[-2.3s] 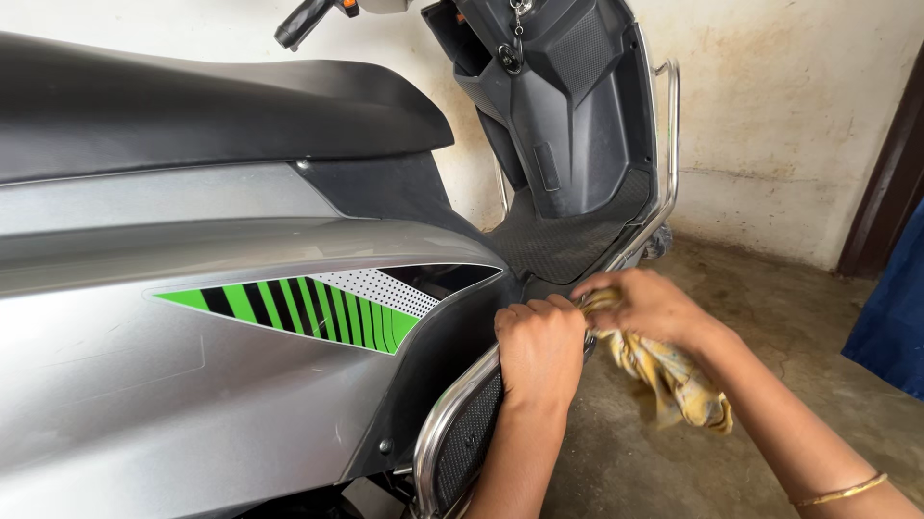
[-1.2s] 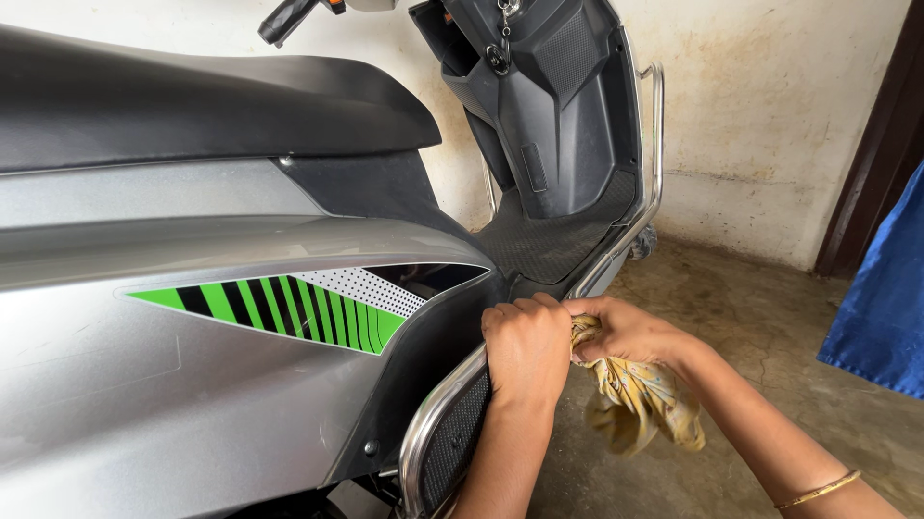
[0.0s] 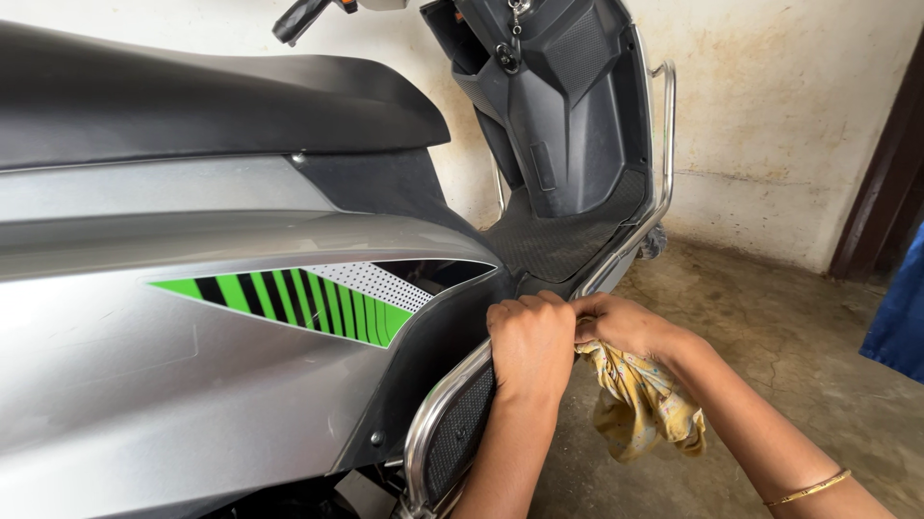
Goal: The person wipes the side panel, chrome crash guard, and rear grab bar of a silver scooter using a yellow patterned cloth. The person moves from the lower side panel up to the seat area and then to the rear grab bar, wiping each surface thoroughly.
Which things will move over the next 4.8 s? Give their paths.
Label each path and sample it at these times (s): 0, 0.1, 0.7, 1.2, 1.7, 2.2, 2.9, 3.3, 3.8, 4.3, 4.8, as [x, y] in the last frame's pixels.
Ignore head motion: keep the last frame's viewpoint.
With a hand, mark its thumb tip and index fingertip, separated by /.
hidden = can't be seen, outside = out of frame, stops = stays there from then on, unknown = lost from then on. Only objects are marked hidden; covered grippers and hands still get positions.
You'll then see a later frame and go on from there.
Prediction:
yellow patterned cloth: [640, 394] [640, 392] [657, 376] [652, 388] [637, 392] [646, 395] [662, 359] [626, 380] [609, 360] [617, 369] [625, 385]
right hand: [571, 337]/[556, 328] [574, 337]/[562, 315] [602, 301]/[595, 283] [587, 347]/[571, 328] [560, 323]/[568, 321] [585, 353]/[567, 334] [602, 302]/[588, 286] [579, 315]/[570, 293] [595, 299]/[579, 281] [599, 306]/[579, 290] [588, 312]/[584, 300]

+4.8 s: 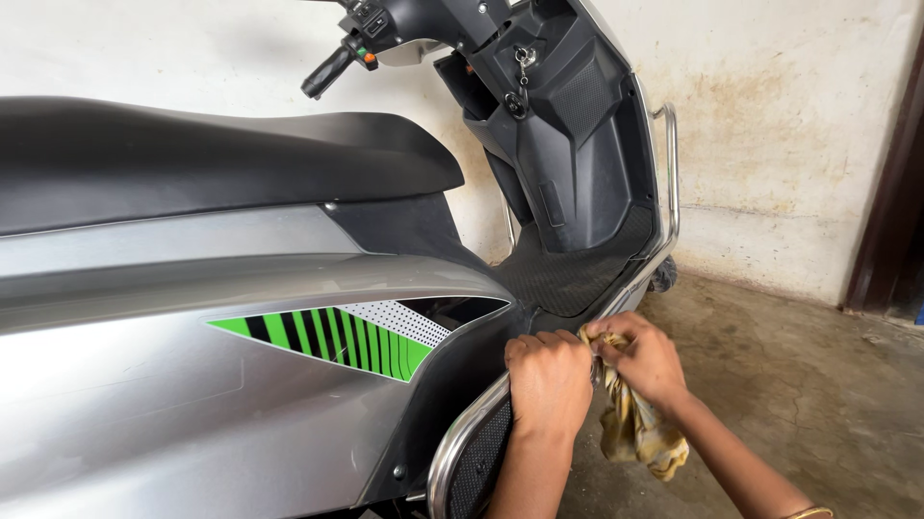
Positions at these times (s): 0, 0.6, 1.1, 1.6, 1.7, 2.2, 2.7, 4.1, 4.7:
yellow patterned cloth: [635, 418] [657, 416] [641, 408] [624, 390] [622, 386] [631, 419] [651, 427] [640, 411] [654, 413]
left hand: [561, 356]/[553, 360] [559, 358]/[552, 361] [560, 353]/[552, 363] [558, 358]/[553, 362] [560, 357]/[551, 359] [559, 358]/[550, 360] [558, 357]/[548, 363] [563, 347]/[544, 337] [565, 343]/[553, 346]
right hand: [594, 345]/[590, 334] [585, 367]/[572, 336] [581, 344]/[579, 321] [586, 326]/[582, 308] [582, 326]/[582, 309] [580, 348]/[581, 333] [576, 357]/[573, 337] [580, 330]/[578, 311] [591, 348]/[584, 318]

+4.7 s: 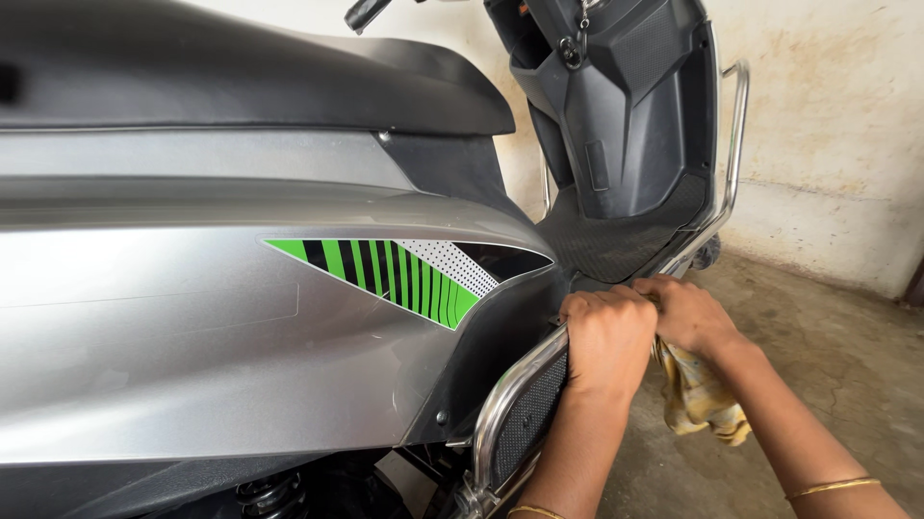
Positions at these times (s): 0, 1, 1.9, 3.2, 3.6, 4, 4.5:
yellow patterned cloth: [697, 389] [653, 350] [622, 290] [661, 347] [656, 333] [666, 364] [681, 394]
left hand: [617, 306]/[604, 308] [615, 312]/[602, 309] [617, 308]/[609, 314] [615, 326]/[608, 317] [623, 337]/[582, 336] [618, 338]/[583, 335] [617, 344]/[577, 345]
right hand: [637, 317]/[631, 286] [607, 304]/[600, 271] [622, 289]/[597, 271] [645, 294]/[633, 271] [647, 287]/[635, 265] [651, 302]/[644, 275] [651, 336]/[644, 302]

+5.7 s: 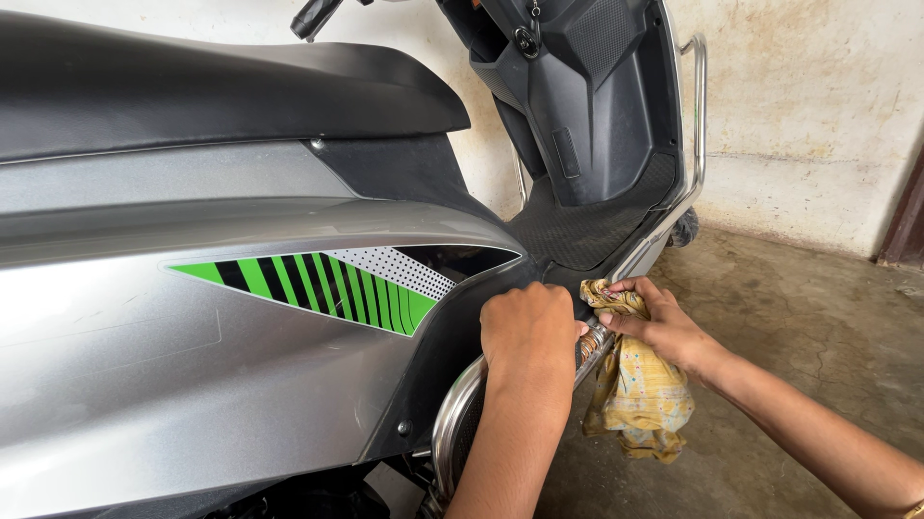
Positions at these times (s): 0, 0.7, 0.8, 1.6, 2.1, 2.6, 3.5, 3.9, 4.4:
yellow patterned cloth: [640, 378] [635, 376] [636, 376] [633, 376] [672, 374] [669, 366] [661, 395] [669, 397] [693, 376]
left hand: [585, 333]/[546, 347] [582, 331]/[544, 346] [582, 330]/[544, 348] [583, 332]/[545, 351] [580, 333]/[551, 340] [589, 337]/[550, 342] [558, 340]/[546, 347] [580, 331]/[549, 340] [572, 344]/[550, 345]
right hand: [602, 316]/[611, 294] [603, 328]/[611, 292] [602, 330]/[611, 293] [606, 337]/[615, 291] [625, 333]/[588, 312] [642, 319]/[608, 303] [602, 351]/[578, 321] [634, 346]/[586, 331] [663, 330]/[593, 314]

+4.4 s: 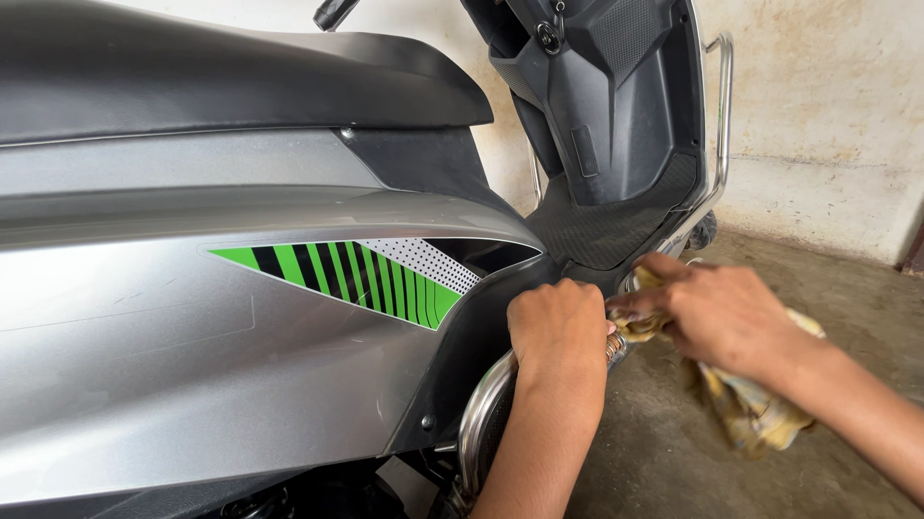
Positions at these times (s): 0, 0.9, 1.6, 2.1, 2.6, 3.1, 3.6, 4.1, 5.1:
yellow patterned cloth: [722, 378] [685, 419] [675, 429] [697, 406] [696, 441] [678, 422] [685, 433] [686, 444] [694, 440]
left hand: [597, 340]/[574, 340] [604, 328]/[573, 338] [602, 328]/[570, 337] [605, 327]/[566, 340] [608, 323]/[566, 333] [609, 324]/[562, 333] [605, 325]/[569, 337] [609, 325]/[568, 340] [612, 321]/[570, 331]
right hand: [691, 330]/[618, 311] [652, 369]/[602, 326] [655, 367]/[600, 332] [695, 361]/[643, 304] [692, 409]/[620, 367] [668, 386]/[602, 318] [686, 411]/[637, 354] [675, 418]/[617, 366] [691, 392]/[631, 359]

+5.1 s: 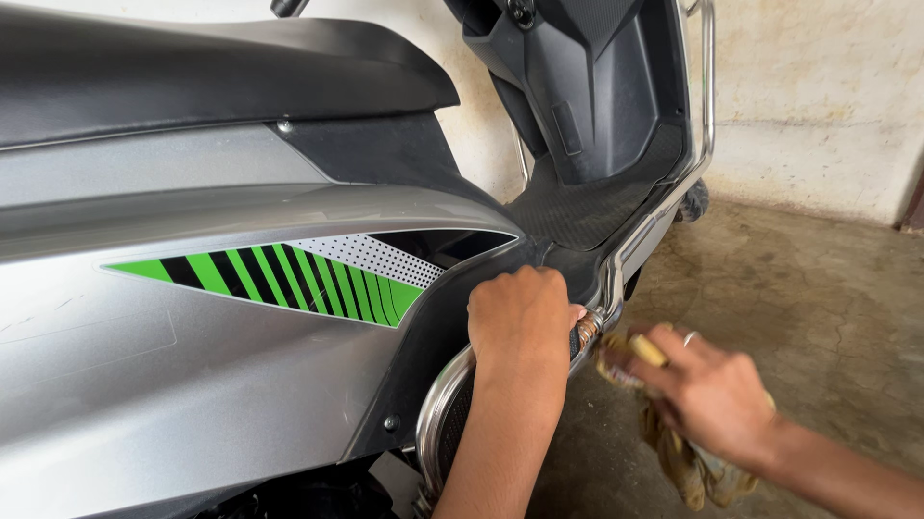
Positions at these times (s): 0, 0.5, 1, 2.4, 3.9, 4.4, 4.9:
yellow patterned cloth: [676, 430] [654, 378] [678, 402] [659, 387] [627, 429] [638, 391] [619, 429]
right hand: [671, 379]/[608, 350] [648, 338]/[607, 295] [672, 352]/[619, 319] [629, 328]/[587, 280] [652, 440]/[586, 385] [632, 392]/[579, 350] [625, 392]/[579, 380]

